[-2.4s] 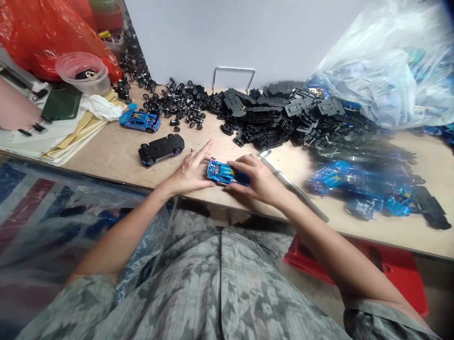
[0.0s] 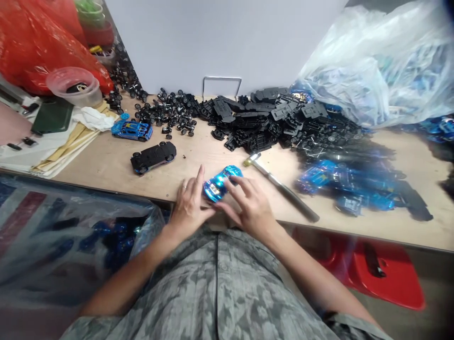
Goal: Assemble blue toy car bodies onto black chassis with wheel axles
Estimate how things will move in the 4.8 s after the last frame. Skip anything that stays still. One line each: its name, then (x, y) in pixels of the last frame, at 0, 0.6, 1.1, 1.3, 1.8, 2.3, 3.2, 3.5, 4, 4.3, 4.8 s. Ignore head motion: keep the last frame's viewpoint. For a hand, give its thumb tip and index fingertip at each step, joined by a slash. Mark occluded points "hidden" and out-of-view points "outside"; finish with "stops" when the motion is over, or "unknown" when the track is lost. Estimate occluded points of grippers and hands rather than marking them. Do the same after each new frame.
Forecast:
blue toy car body: (222, 183) (235, 180) (235, 181) (235, 181) (236, 180) (235, 178) (233, 179) (236, 181) (238, 189) (235, 197) (236, 199)
left hand: (218, 204)/(203, 164) (230, 217)/(239, 197) (228, 211)/(234, 197) (228, 211)/(233, 197) (228, 211)/(234, 198) (227, 210)/(234, 198) (223, 203)/(225, 185) (217, 200)/(218, 183) (223, 219)/(223, 214) (229, 214)/(234, 223) (224, 218)/(217, 218)
right hand: (222, 204)/(222, 179) (252, 204)/(240, 195) (252, 203)/(241, 197) (252, 205)/(240, 197) (253, 203)/(242, 196) (252, 202)/(240, 194) (239, 205)/(233, 190) (251, 206)/(242, 189) (242, 210)/(237, 195) (232, 221)/(229, 205) (248, 202)/(251, 169)

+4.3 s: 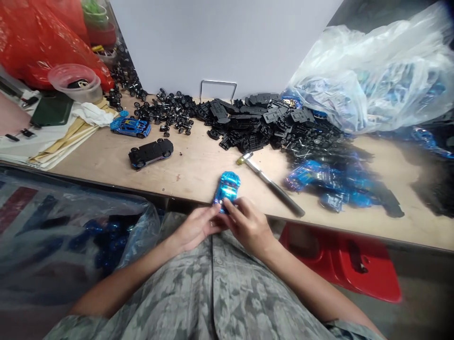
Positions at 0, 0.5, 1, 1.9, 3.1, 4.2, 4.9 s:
blue toy car body: (227, 190) (228, 192) (226, 189) (228, 188) (223, 186) (230, 187) (232, 178)
left hand: (221, 205)/(226, 215) (217, 210)/(210, 210) (223, 199)/(223, 185) (227, 190)/(223, 186) (230, 188)/(218, 183) (224, 176)/(223, 168) (226, 191)/(230, 174)
right hand: (224, 213)/(221, 196) (239, 195)/(242, 165) (236, 193)/(235, 183) (233, 197)/(230, 187) (231, 195)/(218, 182) (246, 195)/(238, 183) (239, 188)/(246, 161)

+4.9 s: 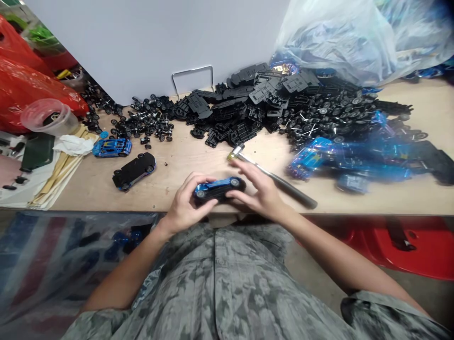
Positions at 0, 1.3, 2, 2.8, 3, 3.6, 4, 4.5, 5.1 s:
blue toy car body: (218, 186) (211, 175) (204, 175) (213, 176) (203, 179) (199, 178) (197, 179) (199, 176) (197, 174)
black toy car chassis with wheels: (220, 194) hidden hidden (201, 181) (201, 183) (201, 185) (201, 185) (196, 182) (196, 184)
left hand: (215, 200)/(215, 181) (201, 170)/(207, 164) (185, 171)/(204, 162) (184, 171)/(205, 162) (188, 172)/(206, 165) (187, 173)/(205, 166) (188, 172)/(205, 165) (189, 170)/(205, 163) (191, 168)/(208, 159)
right hand: (227, 195)/(228, 165) (223, 188)/(220, 168) (210, 190)/(207, 168) (214, 190)/(213, 163) (207, 194)/(203, 169) (202, 192)/(198, 169) (198, 192)/(197, 169) (197, 203)/(194, 167) (214, 193)/(186, 192)

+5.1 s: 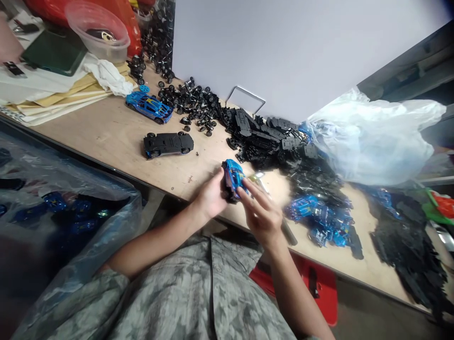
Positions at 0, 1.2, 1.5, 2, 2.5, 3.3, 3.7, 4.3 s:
blue toy car body: (234, 178) (239, 181) (238, 181) (236, 183) (236, 183) (235, 179) (235, 181) (245, 194)
black toy car chassis with wheels: (228, 185) (230, 187) (230, 187) hidden hidden hidden hidden (245, 189)
left hand: (222, 168)/(241, 169) (223, 169)/(242, 170) (224, 169)/(243, 170) (224, 169)/(245, 172) (225, 171)/(248, 175) (224, 166)/(243, 169) (224, 168)/(245, 171) (248, 210)/(251, 196)
right hand: (245, 201)/(239, 191) (249, 204)/(246, 195) (247, 205)/(240, 196) (244, 209)/(233, 197) (240, 213)/(230, 202) (239, 201)/(234, 194) (239, 203)/(232, 199) (254, 203)/(264, 181)

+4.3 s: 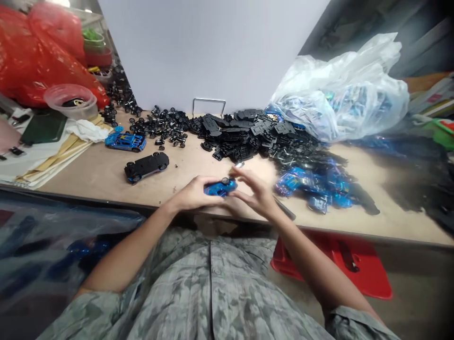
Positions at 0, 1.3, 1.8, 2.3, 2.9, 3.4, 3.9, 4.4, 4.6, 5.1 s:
blue toy car body: (221, 188) (222, 201) (224, 199) (227, 197) (227, 196) (225, 193) hidden hidden hidden hidden
black toy car chassis with wheels: (219, 183) (222, 197) (224, 191) (227, 201) (227, 199) (226, 197) (227, 192) stops
small hammer with yellow tip: (278, 203) (278, 203) (278, 203) (278, 203) (278, 203) (278, 203) (262, 188) (262, 211) (266, 211) (260, 205)
left hand: (226, 201)/(229, 188) (223, 201)/(217, 199) (224, 190)/(219, 186) (226, 202)/(233, 192) (226, 201)/(234, 192) (225, 196)/(226, 191) (223, 202)/(232, 189) (228, 199)/(226, 193) (227, 199)/(224, 192) (226, 199)/(222, 194)
right hand: (230, 193)/(232, 171) (230, 206)/(227, 198) (235, 211)/(228, 213) (234, 201)/(234, 194) (235, 199)/(234, 193) (235, 196)/(233, 192) (252, 184)/(257, 185) (279, 225)/(270, 213) (275, 231)/(268, 216) (273, 221)/(266, 205)

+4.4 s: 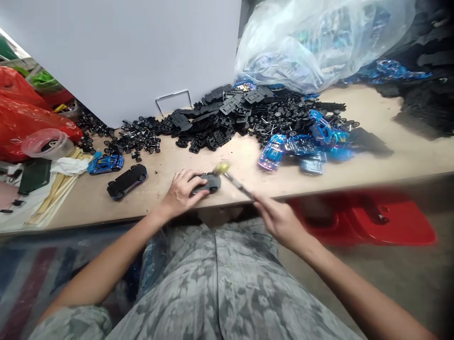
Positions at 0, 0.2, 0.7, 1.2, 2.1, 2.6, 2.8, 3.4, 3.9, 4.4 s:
blue toy car body: hidden hidden hidden hidden hidden (204, 189) (204, 186) (204, 184) (205, 175) (195, 186)
black toy car chassis with wheels: (206, 183) (206, 183) (204, 185) (203, 184) (201, 181) (203, 184) (203, 181) (203, 181) (207, 171) (199, 181)
small hammer with yellow tip: (246, 192) (252, 191) (246, 187) (247, 190) (236, 193) (243, 172) stops
left hand: (207, 191)/(205, 185) (206, 191)/(203, 185) (205, 192)/(201, 187) (204, 192)/(199, 186) (204, 191)/(196, 182) (206, 190)/(206, 183) (206, 187)/(204, 183) (203, 186)/(200, 181) (198, 177)/(188, 165) (198, 192)/(202, 180)
right hand: (260, 202)/(251, 193) (259, 210)/(250, 196) (254, 200)/(244, 186) (255, 214)/(247, 191) (255, 214)/(247, 194) (221, 191)/(216, 175) (207, 190)/(206, 182) (207, 190)/(207, 181) (205, 183)/(206, 173) (202, 186)/(192, 172)

